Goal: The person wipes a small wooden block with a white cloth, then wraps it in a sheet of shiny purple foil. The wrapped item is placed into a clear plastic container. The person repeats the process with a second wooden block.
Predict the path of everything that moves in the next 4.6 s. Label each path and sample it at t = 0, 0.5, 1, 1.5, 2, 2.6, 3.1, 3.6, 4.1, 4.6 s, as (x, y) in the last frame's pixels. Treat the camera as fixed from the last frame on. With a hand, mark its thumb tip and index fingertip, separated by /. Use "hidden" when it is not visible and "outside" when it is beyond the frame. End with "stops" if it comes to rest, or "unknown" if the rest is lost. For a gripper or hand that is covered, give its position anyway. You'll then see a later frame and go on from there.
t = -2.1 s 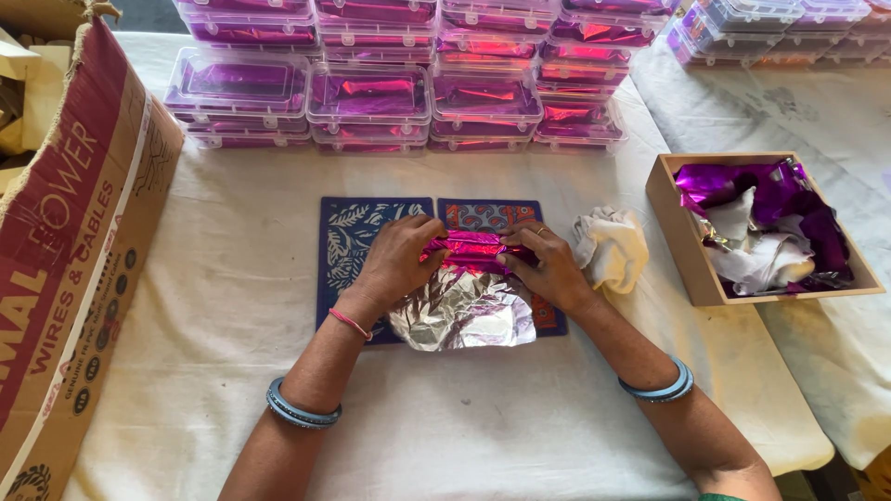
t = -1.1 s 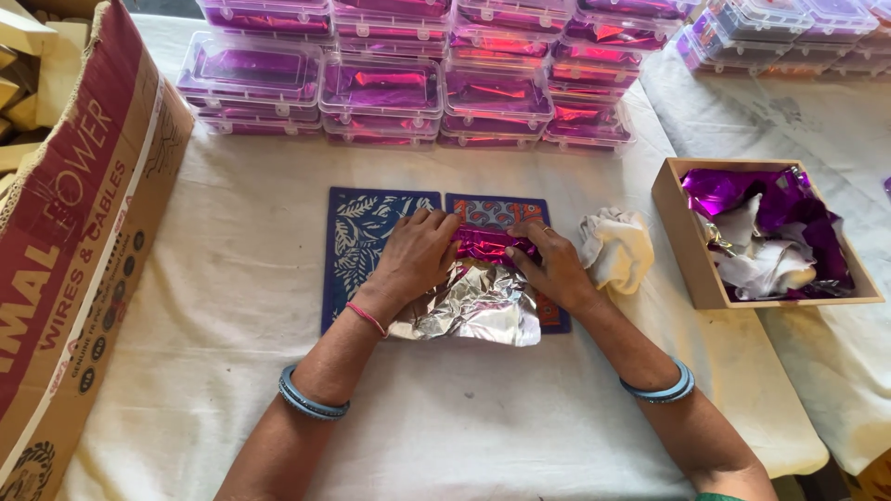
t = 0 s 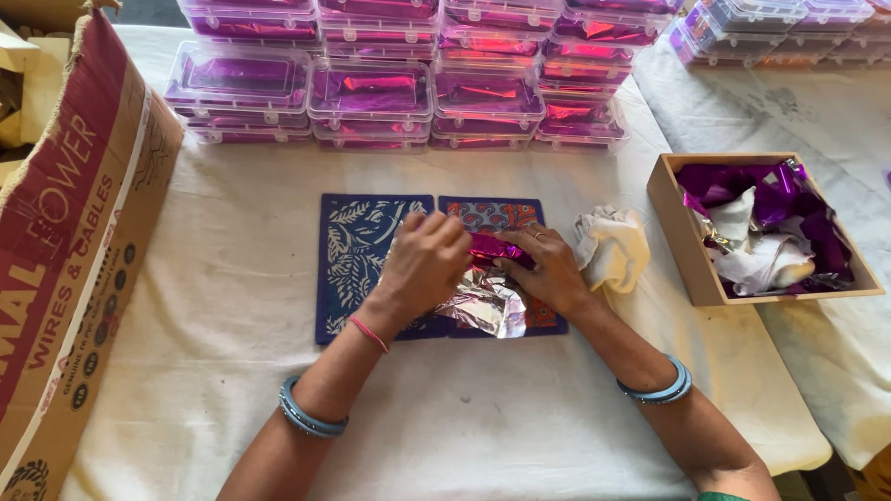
shiny purple foil sheet: (487, 274) (455, 258) stops
left hand: (467, 258)/(462, 246) (523, 335)/(515, 313) (518, 338)/(513, 325) (516, 345)/(513, 332) (517, 342)/(515, 327) (518, 342)/(516, 329) (517, 340)/(519, 325) stops
right hand: (498, 264)/(498, 232) (498, 261)/(503, 234) (495, 265)/(501, 241) (498, 259)/(508, 247) (494, 268)/(499, 259) (492, 263)/(496, 235) stops

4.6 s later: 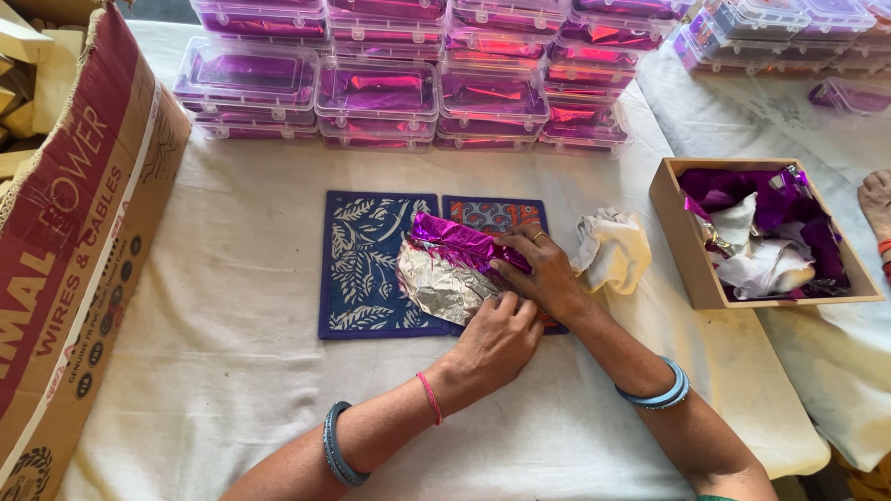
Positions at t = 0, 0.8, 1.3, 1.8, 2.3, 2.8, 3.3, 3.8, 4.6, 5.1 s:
shiny purple foil sheet: (455, 262) (457, 263) (459, 259) (480, 262) stops
left hand: (522, 338)/(525, 324) (522, 337)/(525, 321) (524, 334)/(524, 322) (464, 236)/(464, 212) (460, 247)/(459, 230) (458, 252)/(459, 232) (460, 258)/(462, 231) (461, 257)/(462, 231) (461, 258)/(462, 230) (458, 267)/(467, 238)
right hand: (495, 265)/(499, 237) (494, 273)/(495, 240) (499, 267)/(502, 246) (506, 266)/(508, 250) (494, 280)/(494, 266) (498, 270)/(503, 246) stops

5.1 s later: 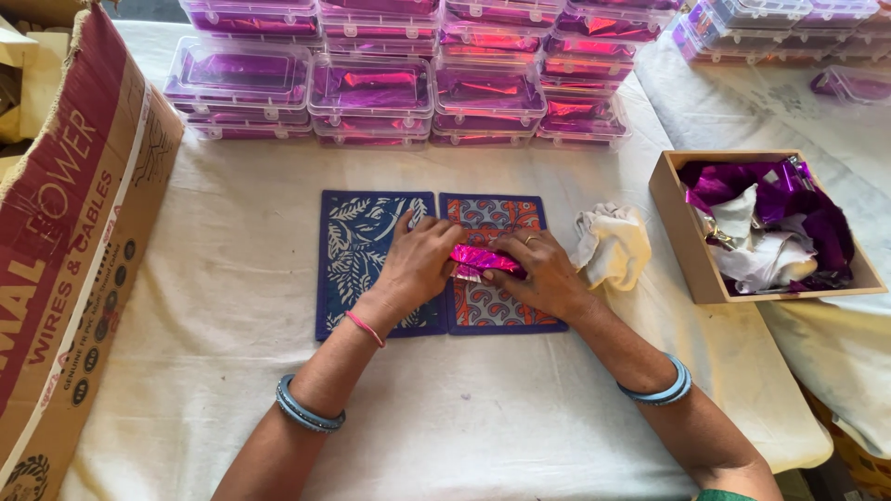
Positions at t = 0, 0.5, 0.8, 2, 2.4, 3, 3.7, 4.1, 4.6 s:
shiny purple foil sheet: (477, 260) (477, 262) (472, 266) (472, 270) (473, 270) (468, 262) (478, 235) (480, 232) (482, 228)
left hand: (455, 265)/(463, 236) (458, 266)/(460, 240) (452, 262)/(458, 245) (455, 286)/(461, 252) (449, 280)/(462, 253) (453, 273)/(443, 242) (445, 260)/(445, 212) stops
right hand: (488, 274)/(495, 243) (485, 280)/(491, 251) (491, 270)/(494, 248) (483, 285)/(482, 254) (481, 287)/(482, 255) (485, 279)/(488, 253) (506, 250)/(512, 229) stops

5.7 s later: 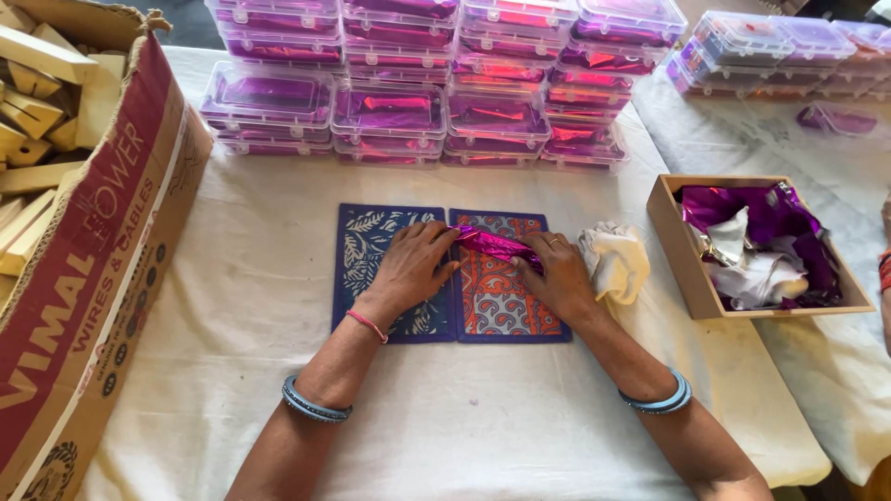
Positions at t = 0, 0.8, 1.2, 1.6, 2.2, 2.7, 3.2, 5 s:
shiny purple foil sheet: (490, 244) (511, 250) (516, 249) (519, 247) (517, 247) (517, 249) (489, 212) (466, 195)
white wiping cloth: (614, 260) (614, 260) (614, 260) (614, 260) (614, 260) (614, 260) (614, 260) (574, 263)
left hand: (455, 266)/(455, 227) (456, 266)/(459, 233) (458, 265)/(460, 232) (460, 263)/(462, 228) (462, 261)/(462, 223) (511, 261)/(516, 225) (484, 223)/(490, 202) unknown
right hand: (516, 261)/(522, 240) (571, 266)/(582, 233) (692, 306)/(699, 288) (736, 268)/(744, 256) (697, 240)/(707, 223) (681, 251)/(696, 228) (678, 258)/(691, 231) (572, 251)/(572, 232)

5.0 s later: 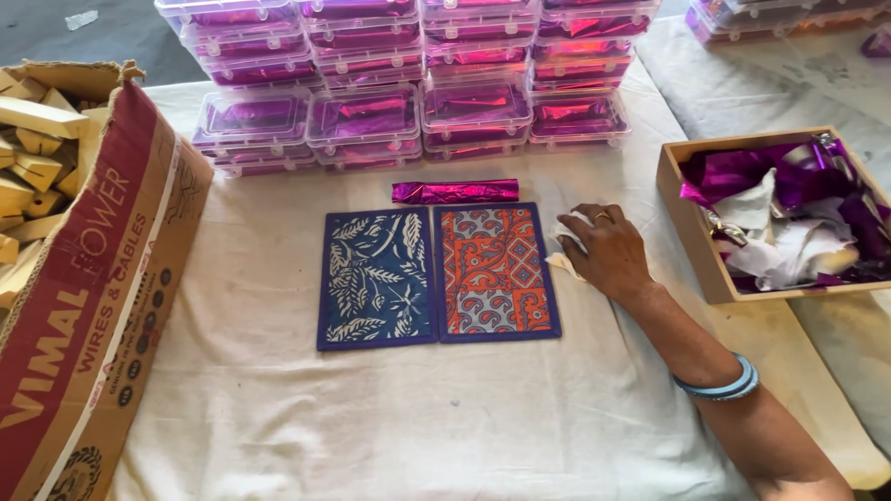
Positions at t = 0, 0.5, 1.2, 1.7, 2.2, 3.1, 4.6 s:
white wiping cloth: (572, 250) (563, 243) (566, 243) (559, 237) (462, 287) (462, 283) (468, 270)
small wooden block: hidden hidden (317, 247) (481, 265) (446, 276) hidden hidden
right hand: (564, 238)/(563, 218) (546, 256)/(558, 217) (549, 263)/(555, 216) (550, 240)/(559, 213) (462, 291)/(457, 271) (472, 286)/(459, 269) (467, 277)/(460, 251)

